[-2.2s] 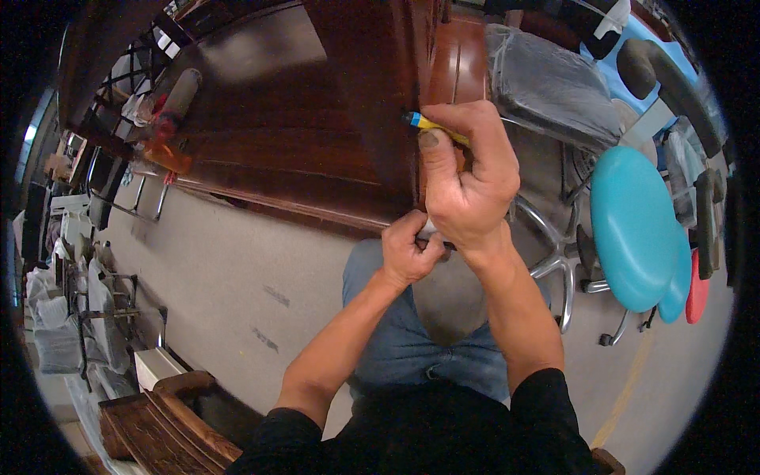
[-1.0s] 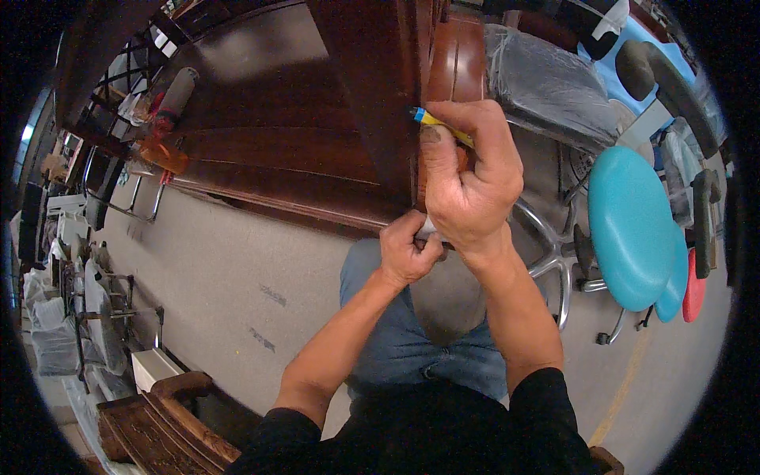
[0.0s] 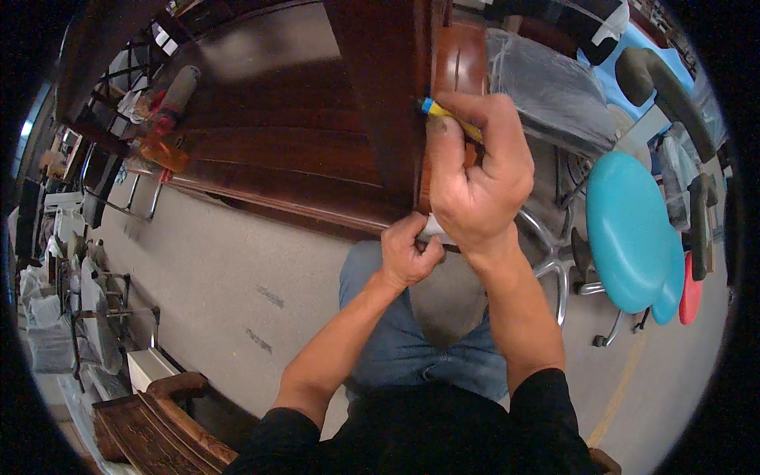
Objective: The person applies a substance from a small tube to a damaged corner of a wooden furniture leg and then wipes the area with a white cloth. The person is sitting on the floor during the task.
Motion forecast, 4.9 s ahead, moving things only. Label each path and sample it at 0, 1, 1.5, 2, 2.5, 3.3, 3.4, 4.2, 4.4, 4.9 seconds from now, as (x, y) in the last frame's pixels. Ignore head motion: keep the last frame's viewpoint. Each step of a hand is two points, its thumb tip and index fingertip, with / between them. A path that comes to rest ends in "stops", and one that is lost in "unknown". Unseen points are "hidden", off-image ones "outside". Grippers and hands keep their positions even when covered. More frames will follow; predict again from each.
yellow touch-up stick with blue tip: (448, 116) (434, 115) (440, 125) (440, 123) (443, 107) (481, 236) (482, 237) (493, 244) stops
white cloth: (433, 229) (433, 230) (434, 230) (433, 230) (431, 229) (393, 71) (395, 78) (412, 153) (398, 6) (411, 231)
left hand: (437, 237)/(429, 228) (436, 238)/(429, 231) (435, 238)/(427, 232) (435, 238)/(428, 230) (435, 237)/(430, 227) (381, 101)/(407, 74) (385, 102)/(414, 78) (412, 168)/(419, 153) (400, 13)/outside (420, 237)/(413, 229)
right hand: (436, 122)/(446, 107) (428, 119)/(432, 105) (433, 123)/(440, 108) (432, 118)/(441, 110) (446, 103)/(455, 95) (476, 234)/(475, 228) (477, 234)/(476, 228) (492, 242)/(489, 237) stops

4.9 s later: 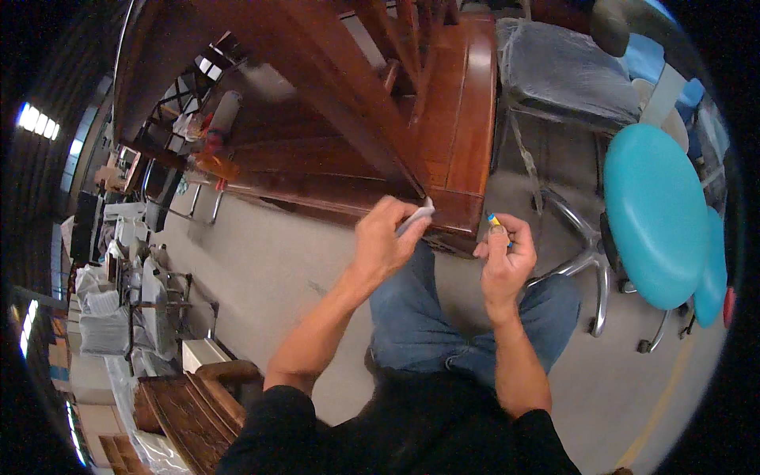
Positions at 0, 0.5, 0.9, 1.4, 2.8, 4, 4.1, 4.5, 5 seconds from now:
yellow touch-up stick with blue tip: (499, 229) (427, 227) (402, 218) (358, 187) (360, 190) hidden hidden hidden (363, 192)
white cloth: (417, 216) (446, 254) (428, 233) (400, 110) (388, 110) (392, 105) (379, 70) (366, 125) (405, 144)
left hand: (425, 221)/(419, 215) (430, 241)/(447, 236) (418, 231)/(422, 225) (364, 181)/(363, 170) (367, 185)/(363, 173) stops
right hand: (496, 229)/(494, 220) (443, 234)/(442, 228) (433, 235)/(428, 228) (402, 127)/(406, 107) (391, 124)/(397, 112) (389, 108)/(403, 111) (374, 63)/(388, 68) (366, 85)/(374, 86) (407, 149)/(415, 126)

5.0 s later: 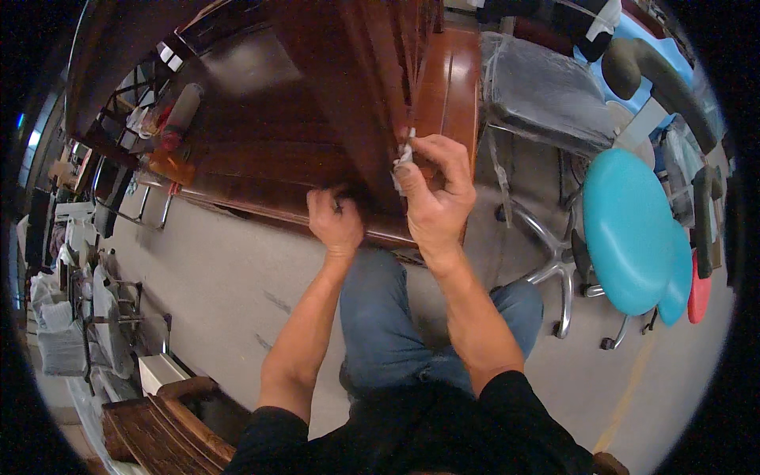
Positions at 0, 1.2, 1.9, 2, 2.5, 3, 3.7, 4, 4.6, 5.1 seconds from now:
white cloth: (403, 162) (386, 170) (393, 170) (388, 157) (392, 155) (388, 151) (396, 158) (376, 122) (384, 155) (369, 165)
right hand: (404, 167)/(417, 143) (400, 172)/(412, 161) (406, 158)/(415, 157) (402, 142)/(411, 143) (405, 141)/(414, 146) (403, 127)/(412, 132) (405, 150)/(413, 145) (392, 95)/(399, 90) (398, 159)/(409, 148) (382, 164)/(394, 156)

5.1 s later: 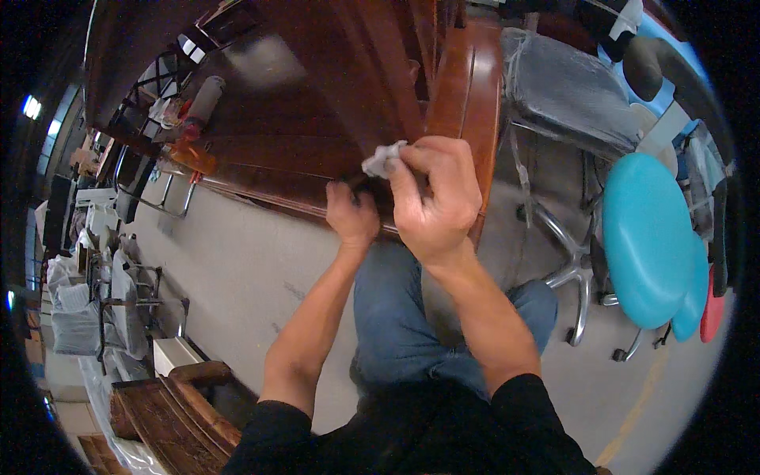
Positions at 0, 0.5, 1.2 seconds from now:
white cloth: (382, 160) (378, 135) (377, 139)
right hand: (396, 160)/(408, 153) (397, 129)/(409, 137) (393, 125)/(407, 126)

